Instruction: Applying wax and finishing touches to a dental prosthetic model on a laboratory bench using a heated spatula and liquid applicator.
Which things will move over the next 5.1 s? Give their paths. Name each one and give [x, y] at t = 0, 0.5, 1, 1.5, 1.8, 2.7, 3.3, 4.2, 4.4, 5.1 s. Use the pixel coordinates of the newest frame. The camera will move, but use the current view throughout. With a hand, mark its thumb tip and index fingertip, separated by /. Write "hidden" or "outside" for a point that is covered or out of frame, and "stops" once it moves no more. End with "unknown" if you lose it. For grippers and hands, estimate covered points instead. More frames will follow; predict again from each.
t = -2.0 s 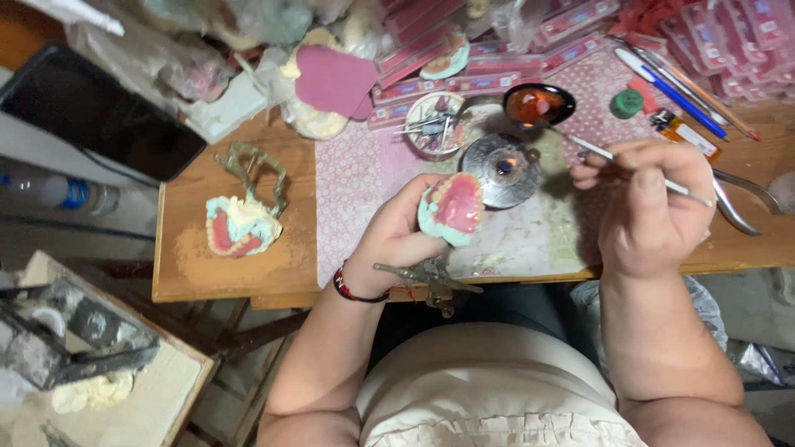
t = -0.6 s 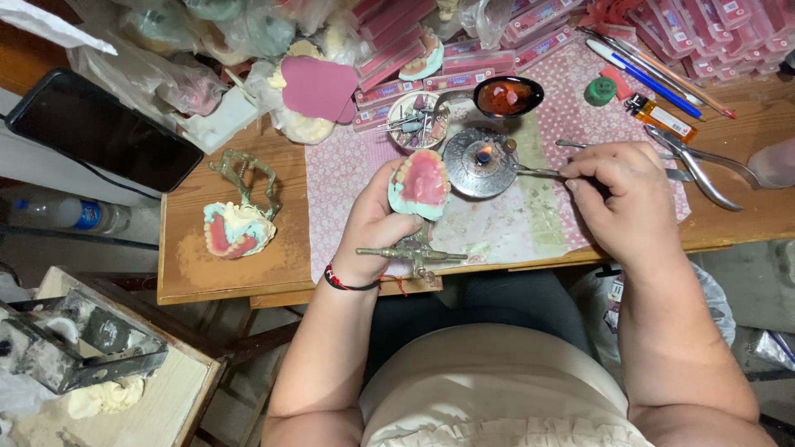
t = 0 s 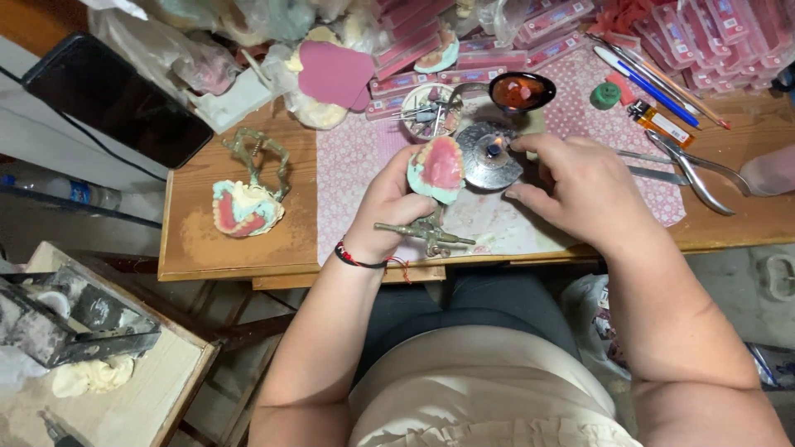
upper denture cast on articulator arm: [437, 171] [440, 173] [440, 172] [438, 171] [439, 172] [438, 172] [438, 172] [347, 247] [265, 282] [117, 322]
lower denture cast on articulator frame: [246, 206] [246, 206] [246, 206] [246, 206] [246, 206] [246, 206] [246, 206] [246, 206] [246, 206] [297, 305]
left hand: [430, 203]/[438, 150] [443, 200]/[444, 153] [446, 198]/[444, 152] [443, 199]/[443, 156] [429, 207]/[440, 149] [444, 199]/[444, 155] [445, 198]/[444, 153] [354, 281]/[350, 221] [286, 318]/[258, 257] [175, 320]/[145, 298]
right hand: [518, 188]/[518, 143] [511, 189]/[521, 158] [516, 195]/[527, 167] [491, 196]/[504, 184] [485, 191]/[489, 183] [560, 87]/[585, 84] [550, 78]/[523, 56] [435, 166]/[441, 129] [297, 206]/[303, 165] [260, 227]/[268, 245]

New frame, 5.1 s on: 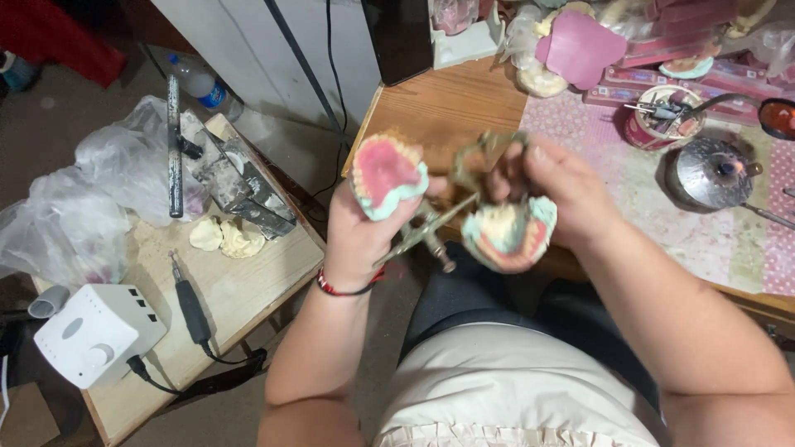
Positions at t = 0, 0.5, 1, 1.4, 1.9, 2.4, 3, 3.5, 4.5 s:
upper denture cast on articulator arm: [389, 176] [472, 180] [476, 195] [491, 214] [499, 224] [505, 239] [437, 173] [520, 214] [600, 172]
lower denture cast on articulator frame: [507, 232] [513, 297] [520, 303] [530, 306] [532, 308] [527, 315] [510, 259] [529, 251] [600, 208]
left hand: [433, 195]/[421, 165] [509, 218]/[505, 165] [504, 219]/[510, 169] [497, 227]/[520, 179] [496, 236]/[526, 187] [520, 260]/[533, 207] [454, 177]/[453, 138] [524, 190]/[544, 167] [606, 231]/[608, 134]
right hand: [527, 145]/[508, 167] [568, 197]/[496, 224] [552, 196]/[499, 244] [523, 198]/[499, 244] [514, 207]/[510, 263] [510, 218]/[508, 254] [561, 275]/[508, 206] [571, 253]/[536, 218] outside

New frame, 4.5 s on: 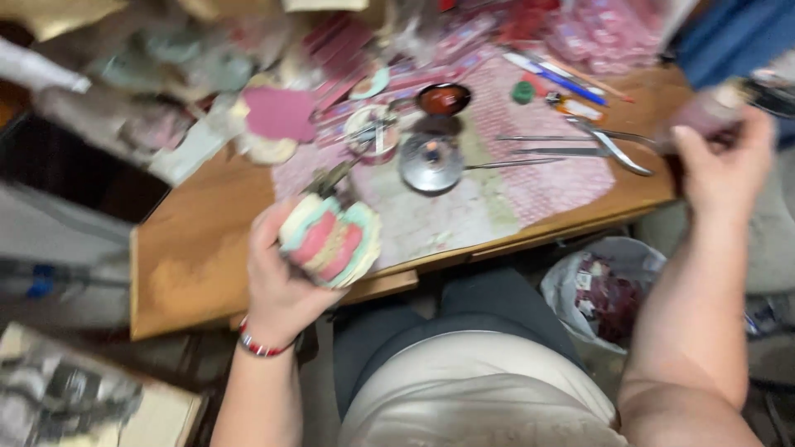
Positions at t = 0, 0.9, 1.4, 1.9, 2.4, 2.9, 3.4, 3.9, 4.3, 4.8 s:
upper denture cast on articulator arm: [313, 233] [309, 241] [312, 239] [316, 243] [329, 231] [325, 226] stops
lower denture cast on articulator frame: [347, 252] [339, 260] [344, 256] [348, 258] [361, 246] [357, 238] [354, 239] [358, 238] [358, 241] [354, 243]
long double-ended metal carver: [543, 138] [543, 138] [543, 138] [543, 138] [543, 138] [543, 138] [547, 131] [496, 167] [453, 190] [453, 198]
plastic torch bottle with pink liquid: [711, 112] [410, 255] [400, 282] [420, 243] [696, 113] [693, 115] [693, 115] hidden hidden hidden
left hand: [358, 272]/[291, 206] [346, 265]/[285, 222] [349, 262]/[289, 221] [350, 267]/[296, 225] [367, 265]/[310, 208] stops
right hand: [679, 128]/[722, 109] [411, 292]/[411, 229] [400, 320]/[399, 261] [419, 271]/[424, 221] [671, 130]/[721, 95] [702, 125]/[737, 126] [573, 136]/[560, 120] [432, 190]/[452, 168] [375, 211]/[391, 203] [372, 217]/[385, 209]

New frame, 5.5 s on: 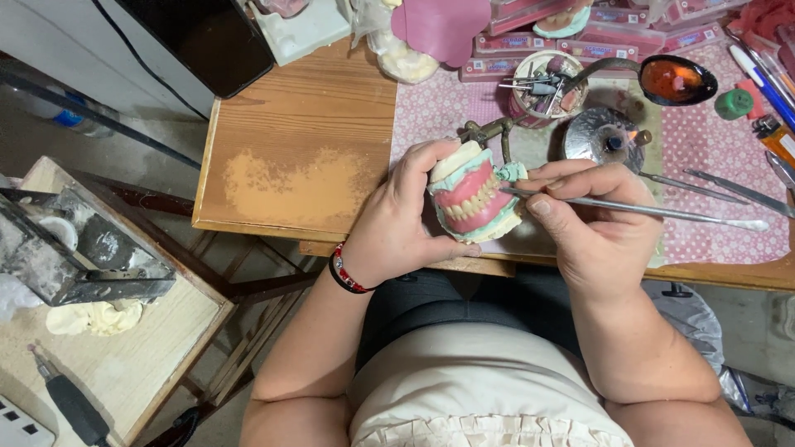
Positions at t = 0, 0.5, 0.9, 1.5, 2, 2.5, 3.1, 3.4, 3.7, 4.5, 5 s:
long double-ended metal carver: [634, 207] [633, 222] [630, 221] [626, 223] [615, 242] [594, 244] [607, 243] [601, 254] [585, 268] [574, 273] [602, 236]
right hand: [534, 199]/[559, 196] [534, 205]/[563, 203] [529, 206]/[553, 204] [532, 214]/[561, 206] [525, 217]/[552, 216] [521, 222]/[549, 222] [526, 221]/[553, 223] [520, 226]/[547, 231] [511, 230]/[536, 237] [505, 237]/[530, 244] [523, 209]/[553, 213]

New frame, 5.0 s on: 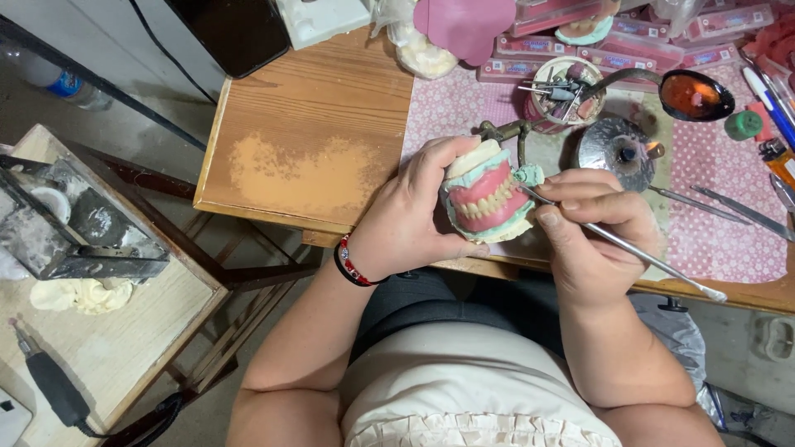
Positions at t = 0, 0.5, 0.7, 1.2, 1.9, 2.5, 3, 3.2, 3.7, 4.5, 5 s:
upper denture cast on articulator arm: [478, 176] [478, 177] [476, 178] [476, 177] [474, 172] [461, 174] [498, 187] [507, 194] [509, 197] [505, 195] [499, 186]
lower denture cast on articulator frame: [499, 214] [500, 214] [502, 212] [498, 210] [497, 207] [489, 200] [533, 215] [540, 218] [539, 221] [534, 221] [529, 215]
long double-ended metal carver: [621, 243] [620, 233] [659, 218] outside outside outside outside [737, 306] [628, 320] [633, 326] [613, 349]
plastic torch bottle with pink liquid: hidden hidden hidden outside outside outside outside [692, 237] [569, 242] [563, 246] [540, 266]
left hand: [487, 250]/[472, 143] [487, 253]/[471, 144] [478, 251]/[467, 145] [485, 251]/[473, 140] [486, 250]/[474, 138] [488, 240]/[456, 140] [510, 227]/[505, 155] [508, 225]/[512, 168] [506, 220]/[513, 172] [502, 220]/[509, 171] [498, 219]/[500, 157]
right hand: [542, 211]/[572, 217] [543, 212]/[572, 216] [600, 205]/[624, 203] [787, 77]/outside outside outside outside [671, 277]/[751, 245] [556, 285]/[621, 260] [554, 290]/[616, 267] [535, 309]/[600, 289]

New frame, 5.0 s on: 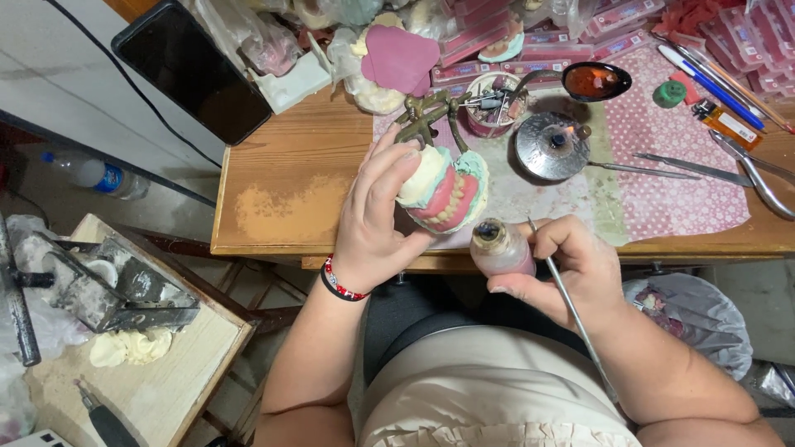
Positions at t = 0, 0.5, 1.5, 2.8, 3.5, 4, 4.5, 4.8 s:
long double-ended metal carver: [571, 308] [577, 296] [570, 307] hidden [582, 152] [576, 147] stops
plastic torch bottle with pink liquid: [501, 250] [501, 232] [495, 241] hidden hidden hidden hidden hidden
left hand: [442, 212]/[415, 159] [440, 211]/[423, 162] [454, 216]/[426, 160] [468, 241]/[435, 156] [463, 237]/[428, 157] stops

